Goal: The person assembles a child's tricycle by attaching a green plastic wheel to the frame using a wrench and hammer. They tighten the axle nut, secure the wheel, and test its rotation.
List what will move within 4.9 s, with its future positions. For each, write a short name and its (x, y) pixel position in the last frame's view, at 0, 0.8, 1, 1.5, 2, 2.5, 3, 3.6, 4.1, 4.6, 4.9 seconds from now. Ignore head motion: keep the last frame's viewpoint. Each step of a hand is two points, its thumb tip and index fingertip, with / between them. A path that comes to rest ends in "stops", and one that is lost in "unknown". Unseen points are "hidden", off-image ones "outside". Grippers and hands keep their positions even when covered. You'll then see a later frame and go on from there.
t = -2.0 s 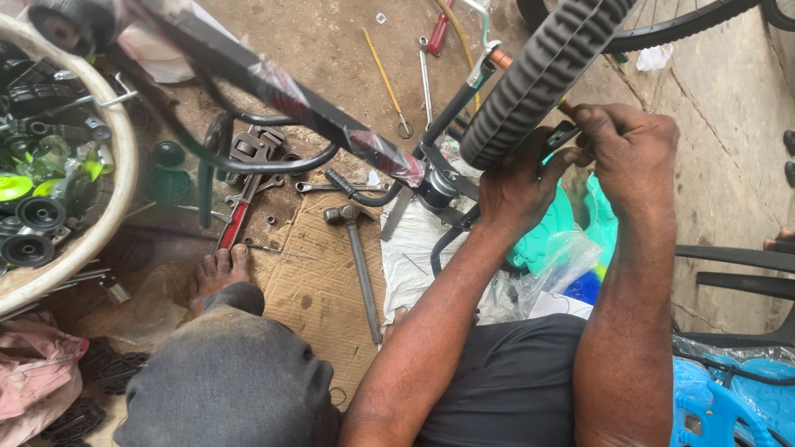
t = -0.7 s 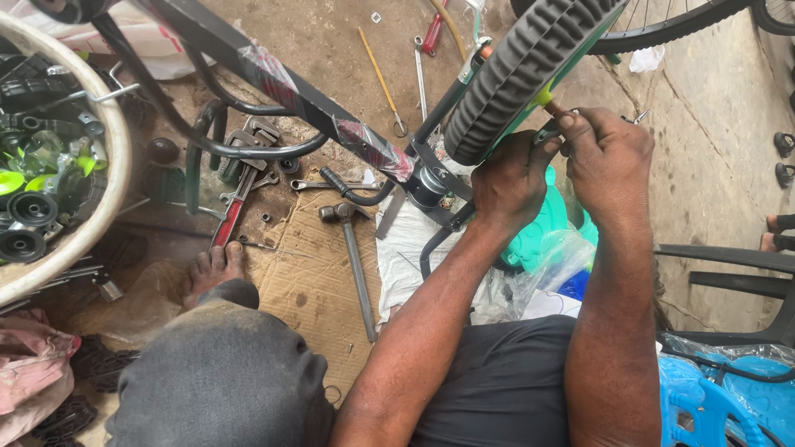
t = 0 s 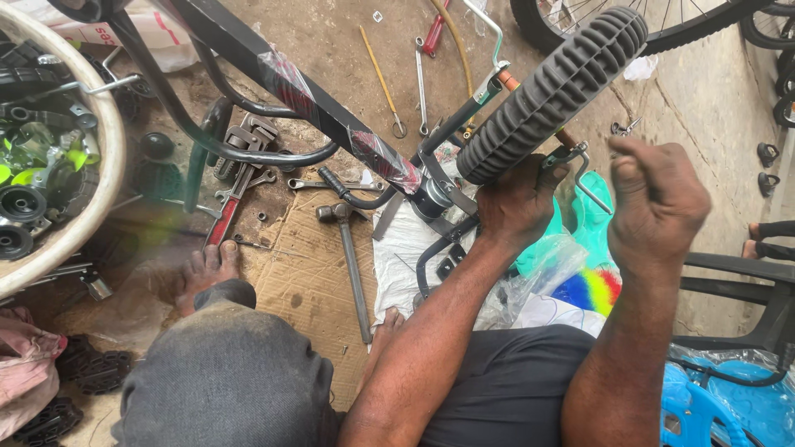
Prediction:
black metal tricycle frame: (329, 115) (362, 106) (364, 107) (368, 111) (370, 106) (368, 106) (363, 114) (372, 109) stops
green plastic wheel with black tread and crank axle: (551, 96) (556, 115) (555, 117) (559, 122) (561, 129) (555, 138) (553, 135) (556, 140) (556, 142) (558, 143) (556, 150)
left hand: (565, 166)/(548, 171) (567, 178)/(543, 187) (564, 177)/(541, 189) (562, 182)/(544, 190) (550, 197)/(542, 192) (546, 216)/(536, 206) (549, 196)/(537, 199) (562, 199)/(540, 203) (556, 201)/(539, 208) (551, 205)/(537, 208) (541, 222)/(537, 209)
right hand: (614, 158)/(616, 142) (592, 182)/(594, 170) (587, 194)/(583, 179) (569, 188)/(568, 182) (551, 177)/(558, 179) (547, 191)/(556, 193) (560, 188)/(563, 190) (583, 198)/(576, 178) (567, 197)/(574, 199) (554, 201)/(567, 204) (551, 212)/(555, 209)

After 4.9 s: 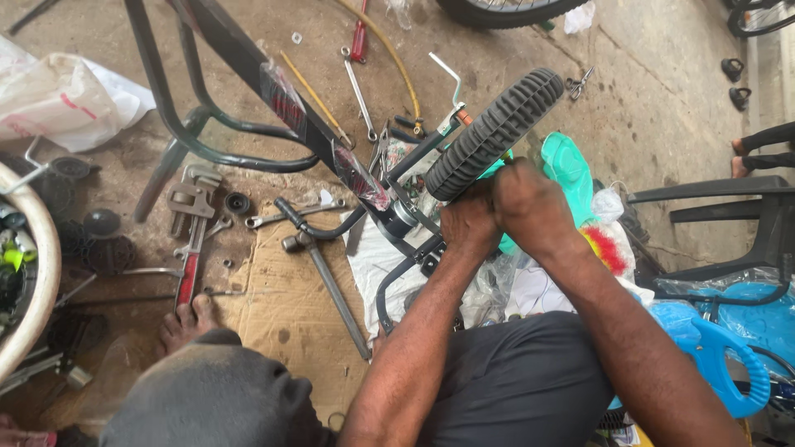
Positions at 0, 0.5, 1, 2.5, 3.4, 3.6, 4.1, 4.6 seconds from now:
black metal tricycle frame: (319, 137) (321, 138) (299, 129) (307, 126) (315, 115) stops
green plastic wheel with black tread and crank axle: (494, 133) (495, 145) (485, 126) (480, 141) (485, 150) stops
left hand: (502, 201)/(496, 190) (498, 206)/(489, 211) (489, 187)/(483, 185) (481, 196)/(473, 206) (486, 204)/(472, 211) (481, 204)/(471, 208) (481, 206)/(469, 214) (483, 208)/(478, 203)
right hand: (503, 193)/(505, 189) (502, 210)/(495, 199) (495, 184)/(486, 179) (482, 190)/(479, 184) (485, 199)/(474, 186) (483, 199)/(484, 187) (482, 198)/(475, 188) (480, 199)/(484, 188)

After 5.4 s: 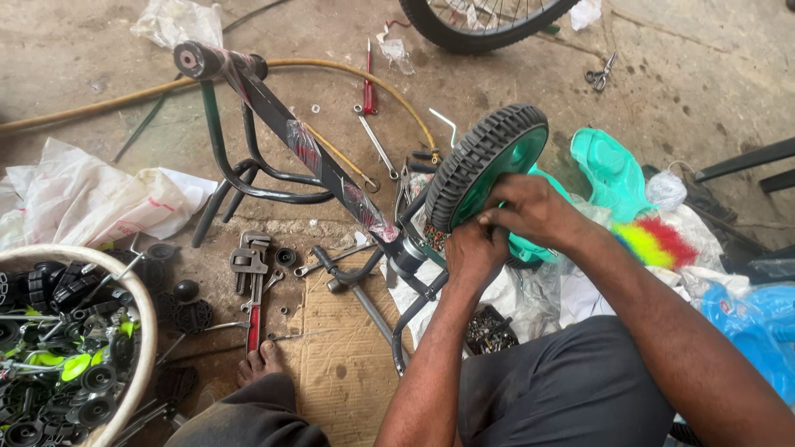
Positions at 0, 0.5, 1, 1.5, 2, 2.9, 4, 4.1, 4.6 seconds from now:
black metal tricycle frame: (330, 171) (329, 175) (330, 171) (330, 174) (325, 175) (314, 189) (321, 181) stops
green plastic wheel with black tread and crank axle: (487, 168) (487, 166) (489, 167) (488, 165) (482, 162) (469, 161) (477, 162) stops
left hand: (499, 225)/(494, 222) (498, 222)/(489, 230) (501, 218)/(493, 226) (501, 220)/(492, 226) (491, 214)/(484, 204) (485, 211)/(474, 201) (494, 212)/(480, 202) stops
right hand: (487, 221)/(490, 209) (489, 218)/(483, 208) (499, 218)/(484, 208) (492, 215)/(487, 208) (485, 215)/(486, 201) (482, 221)/(473, 201) (484, 215)/(488, 195) (485, 223)/(477, 202) (484, 218)/(480, 210)

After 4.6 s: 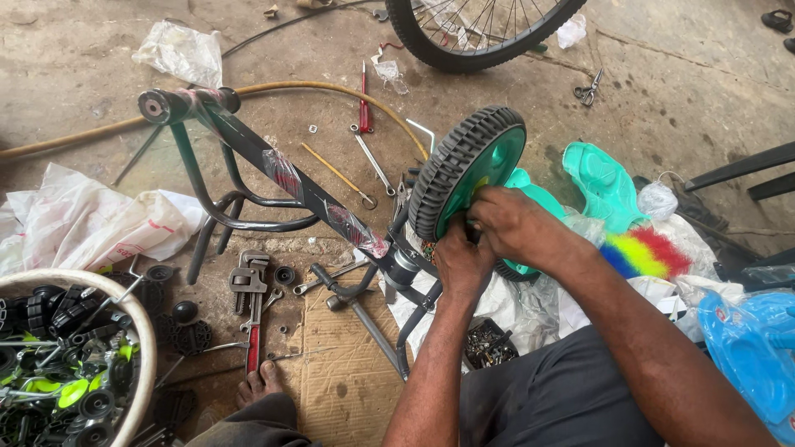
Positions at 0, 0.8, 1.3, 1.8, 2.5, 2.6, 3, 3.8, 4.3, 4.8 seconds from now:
black metal tricycle frame: (314, 196) (318, 195) (314, 194) (314, 199) (311, 198) (311, 194) (311, 189) (336, 193) (323, 214) (302, 210)
green plastic wheel with black tread and crank axle: (468, 173) (470, 172) (469, 172) (463, 172) (464, 172) (466, 172) (465, 169) (469, 185) (460, 190) (451, 187)
left hand: (483, 224)/(472, 216) (484, 225)/(472, 212) (484, 224)/(472, 215) (482, 221)/(468, 213) (482, 224)/(467, 211) (481, 224)/(469, 211) (483, 220)/(475, 214) (461, 222)/(472, 239) (456, 224)/(466, 228) (473, 241)/(461, 244)
right hand: (475, 228)/(470, 220) (483, 226)/(476, 218) (474, 226)/(471, 215) (478, 226)/(472, 214) (476, 232)/(471, 222) (472, 223)/(473, 216) (502, 210)/(499, 189) (489, 226)/(487, 213) (483, 226)/(483, 216) (480, 226)/(481, 213)

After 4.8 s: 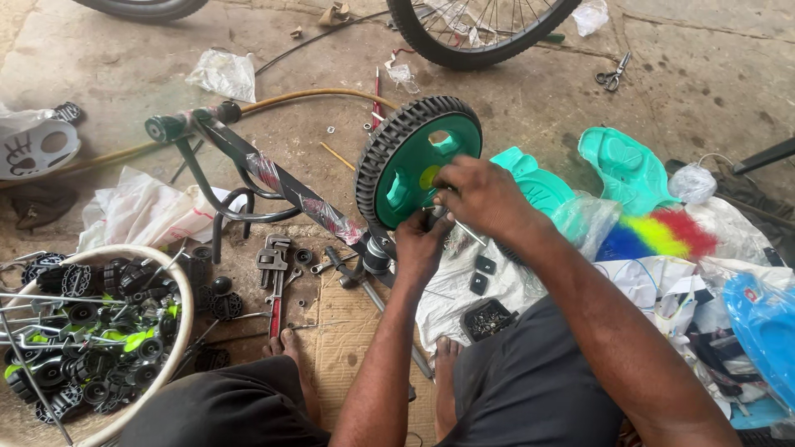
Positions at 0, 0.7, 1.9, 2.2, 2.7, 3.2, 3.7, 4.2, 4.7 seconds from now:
black metal tricycle frame: (292, 189) (277, 204) (278, 203) (278, 202) (282, 200) (282, 201) (280, 206) (276, 207) (291, 186)
green plastic wheel with black tread and crank axle: (420, 164) (406, 161) (408, 163) (407, 164) (414, 165) (414, 163) (409, 163) (404, 166) (378, 142)
left hand: (450, 217)/(443, 221) (444, 210)/(438, 223) (445, 217)/(438, 216) (445, 216)/(438, 218) (446, 215)/(437, 220) (446, 214)/(436, 218) (444, 215)/(435, 218) (440, 220)/(430, 216) (376, 195)/(379, 190)
right hand: (439, 197)/(441, 185) (417, 204)/(421, 201) (421, 210)/(424, 207) (424, 219)/(421, 215) (426, 215)/(429, 209) (431, 212)/(429, 209) (421, 209)/(425, 204) (416, 211)/(418, 202) (421, 232)/(417, 215)

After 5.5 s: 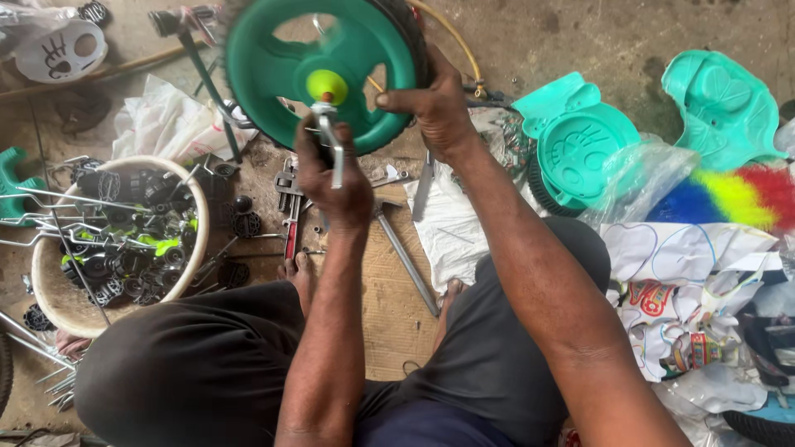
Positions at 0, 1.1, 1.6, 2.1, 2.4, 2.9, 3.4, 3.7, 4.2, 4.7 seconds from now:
black metal tricycle frame: (230, 87) (397, 79) (386, 73) (352, 200) (384, 234) (397, 243) (381, 238) (366, 245) stops
green plastic wheel with black tread and crank axle: (325, 72) (312, 62) (308, 63) (309, 70) (392, 66) (399, 68) (334, 73) (340, 79) (342, 76) (353, 85)
left hand: (338, 127)/(324, 107) (248, 122)/(287, 101) (248, 125)/(283, 104) (245, 125)/(280, 104) (337, 126)/(354, 108) (335, 112)/(359, 102) (299, 120)/(316, 98) (303, 121)/(319, 108) (301, 125)/(322, 118) (308, 122)/(329, 106)
right hand: (378, 101)/(386, 40) (319, 175)/(339, 70) (318, 174)/(332, 94) (365, 211)/(388, 195) (348, 208)/(359, 167) (338, 191)/(355, 182) (324, 204)/(339, 193) (314, 202)/(324, 192) (319, 206)/(332, 190) (317, 209)/(327, 191)

